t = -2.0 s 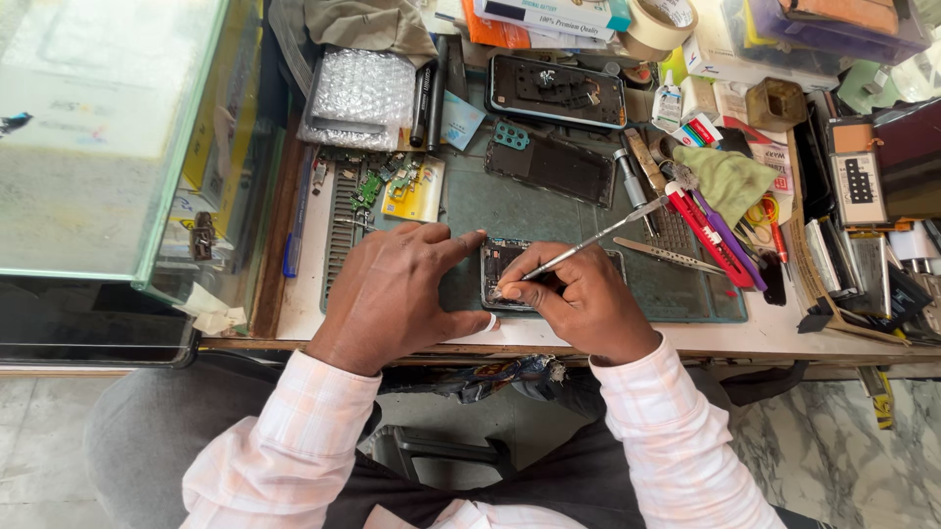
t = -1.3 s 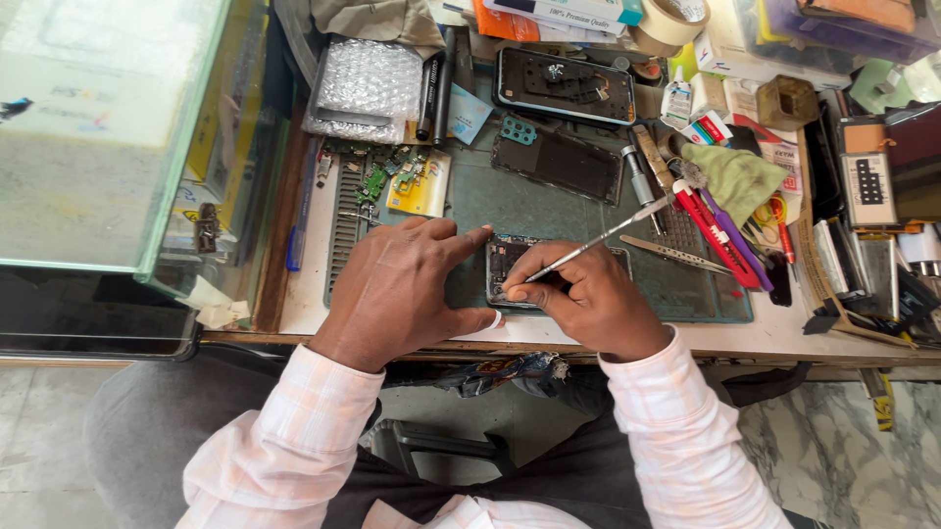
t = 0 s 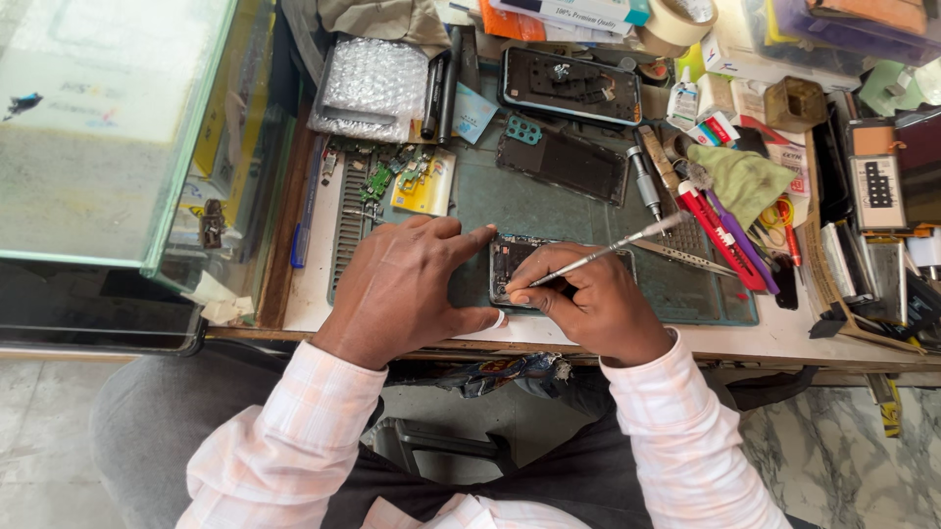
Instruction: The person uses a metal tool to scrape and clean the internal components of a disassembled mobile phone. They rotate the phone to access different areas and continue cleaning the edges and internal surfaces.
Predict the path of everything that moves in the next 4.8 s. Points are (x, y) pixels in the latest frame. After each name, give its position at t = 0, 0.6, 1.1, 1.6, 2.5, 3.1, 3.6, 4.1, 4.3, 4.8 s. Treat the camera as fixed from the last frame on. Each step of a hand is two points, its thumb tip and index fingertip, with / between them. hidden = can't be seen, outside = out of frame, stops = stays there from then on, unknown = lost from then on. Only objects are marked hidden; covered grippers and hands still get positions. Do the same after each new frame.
opened phone with exposed internals: (560, 275) (561, 275) (563, 274) (562, 275) (563, 274) (557, 275) (532, 252) (525, 242) (524, 248) (553, 271)
thin metal scraping tool: (594, 254) (567, 338) (600, 320) (591, 318) (615, 316) (623, 377) (611, 315) (606, 298) (603, 300) (677, 344)
left hand: (496, 320)/(486, 225) (489, 320)/(486, 230) (494, 323)/(485, 231) (491, 320)/(484, 230) (495, 325)/(487, 228) (497, 313)/(489, 235) (486, 321)/(460, 237) (493, 308)/(449, 234) (494, 316)/(456, 243) (485, 343)/(487, 291)
right hand: (515, 298)/(518, 287) (518, 311)/(521, 306) (519, 313)/(532, 305) (519, 317)/(529, 307) (529, 316)/(537, 312) (596, 317)/(615, 296) (582, 263)/(591, 246) (575, 251)/(581, 232) (575, 251)/(579, 234) (586, 297)/(577, 275)

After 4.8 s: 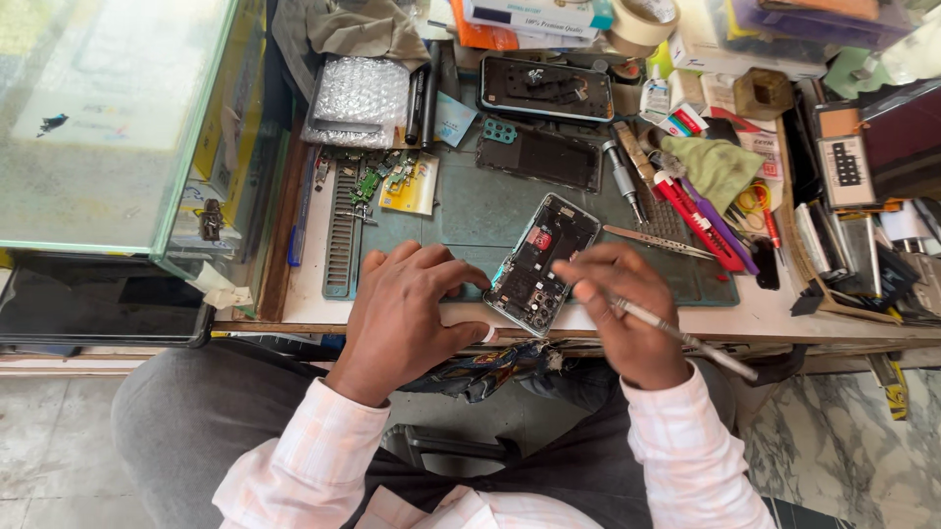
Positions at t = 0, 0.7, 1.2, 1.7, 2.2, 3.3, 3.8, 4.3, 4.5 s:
thin metal scraping tool: (665, 328) (631, 342) (619, 346) (616, 347) (622, 327) (602, 337) (616, 310) stops
left hand: (481, 336)/(480, 287) (521, 356)/(505, 260) (527, 353)/(504, 268) (528, 351)/(503, 268) (524, 352)/(507, 263) (518, 342)/(500, 265) (499, 326)/(492, 290) (491, 300)/(486, 295) (474, 298)/(480, 289)
right hand: (576, 288)/(566, 266) (549, 338)/(561, 328) (535, 333)/(548, 322) (526, 333)/(542, 321) (536, 323)/(547, 319) (514, 330)/(528, 314) (536, 306)/(541, 300) stops

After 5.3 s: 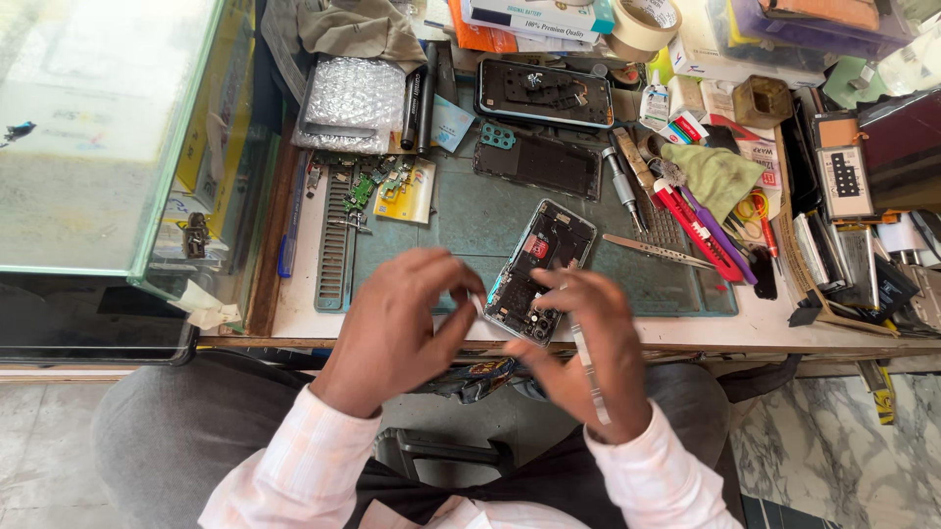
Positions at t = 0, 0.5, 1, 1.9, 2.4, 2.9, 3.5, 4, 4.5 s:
opened phone with exposed internals: (540, 272) (512, 272) (509, 272) (513, 275) stops
thin metal scraping tool: (585, 360) (635, 345) (661, 299) (661, 351) (664, 356) (668, 363) (643, 393) (664, 374) (628, 340)
left hand: (470, 304)/(467, 296) (463, 302)/(476, 248) (495, 327)/(466, 222) (499, 341)/(450, 219) (499, 336)/(453, 216) (500, 341)/(452, 221) (499, 338)/(454, 217) (505, 339)/(456, 219) (506, 322)/(472, 217)
right hand: (514, 348)/(549, 309) (578, 330)/(587, 326) (598, 317)/(576, 314) (568, 359)/(569, 348) (583, 356)/(584, 347) (571, 362)/(571, 350) (558, 360)/(567, 352) (574, 358)/(575, 349) (595, 347)/(591, 339)

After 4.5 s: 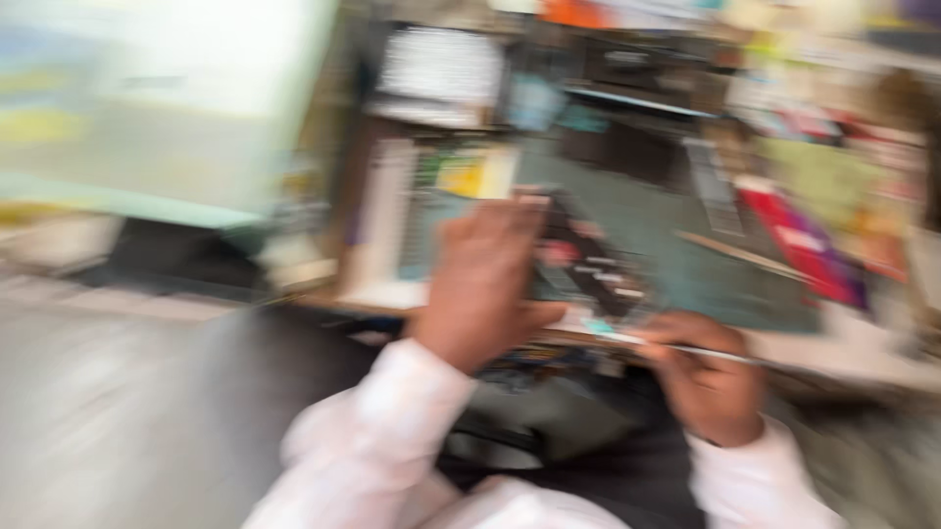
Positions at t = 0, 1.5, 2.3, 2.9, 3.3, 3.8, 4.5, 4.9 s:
opened phone with exposed internals: (578, 262) (603, 235) (576, 257) stops
thin metal scraping tool: (688, 348) hidden (745, 352) (740, 379) (691, 444) (735, 393) (737, 373) (719, 380)
left hand: (559, 312)/(538, 201) (595, 290)/(552, 175) (561, 324)/(519, 194) stops

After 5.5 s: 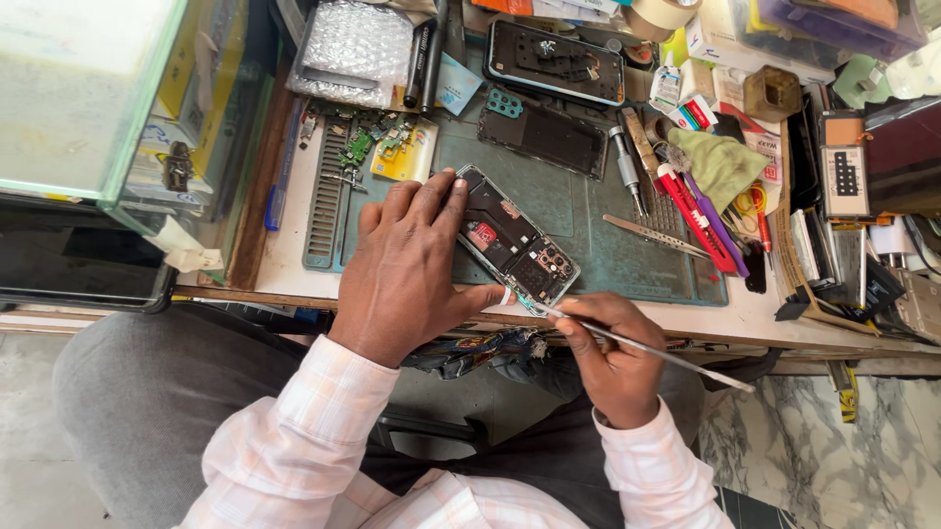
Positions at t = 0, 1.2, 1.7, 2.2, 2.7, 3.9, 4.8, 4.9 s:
thin metal scraping tool: (643, 347) (619, 380) (614, 378) (636, 352) (631, 353) (637, 352) (635, 337) (643, 336)
right hand: (561, 323)/(569, 307) (554, 341)/(571, 339) (542, 341)/(558, 327) (572, 327)/(577, 321) (561, 326)/(571, 325) (565, 325)/(578, 332) (564, 324)/(570, 323) (571, 322)/(575, 322)

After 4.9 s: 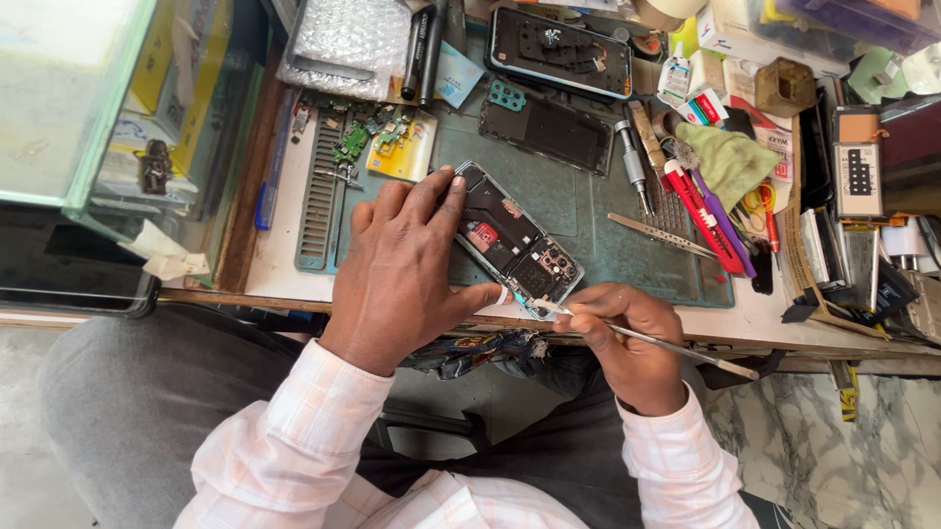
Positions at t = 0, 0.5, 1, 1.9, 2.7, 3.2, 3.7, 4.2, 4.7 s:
thin metal scraping tool: (645, 338) (629, 355) (619, 333) (621, 340) (652, 327) (639, 342) (643, 354) (636, 389) (636, 369)
left hand: (497, 301)/(455, 177) (494, 301)/(454, 178) (490, 301)/(450, 175) (499, 298)/(521, 282) (498, 368)/(503, 359) (459, 253)/(459, 213) (474, 269)/(451, 179) stops
right hand: (572, 322)/(576, 322) (552, 325)/(572, 328) (548, 313)/(555, 310) (564, 293)/(555, 282) (596, 299)/(583, 284) (587, 319)/(572, 306) (575, 327)/(573, 318) (555, 338)/(563, 326) (567, 331)/(571, 325)

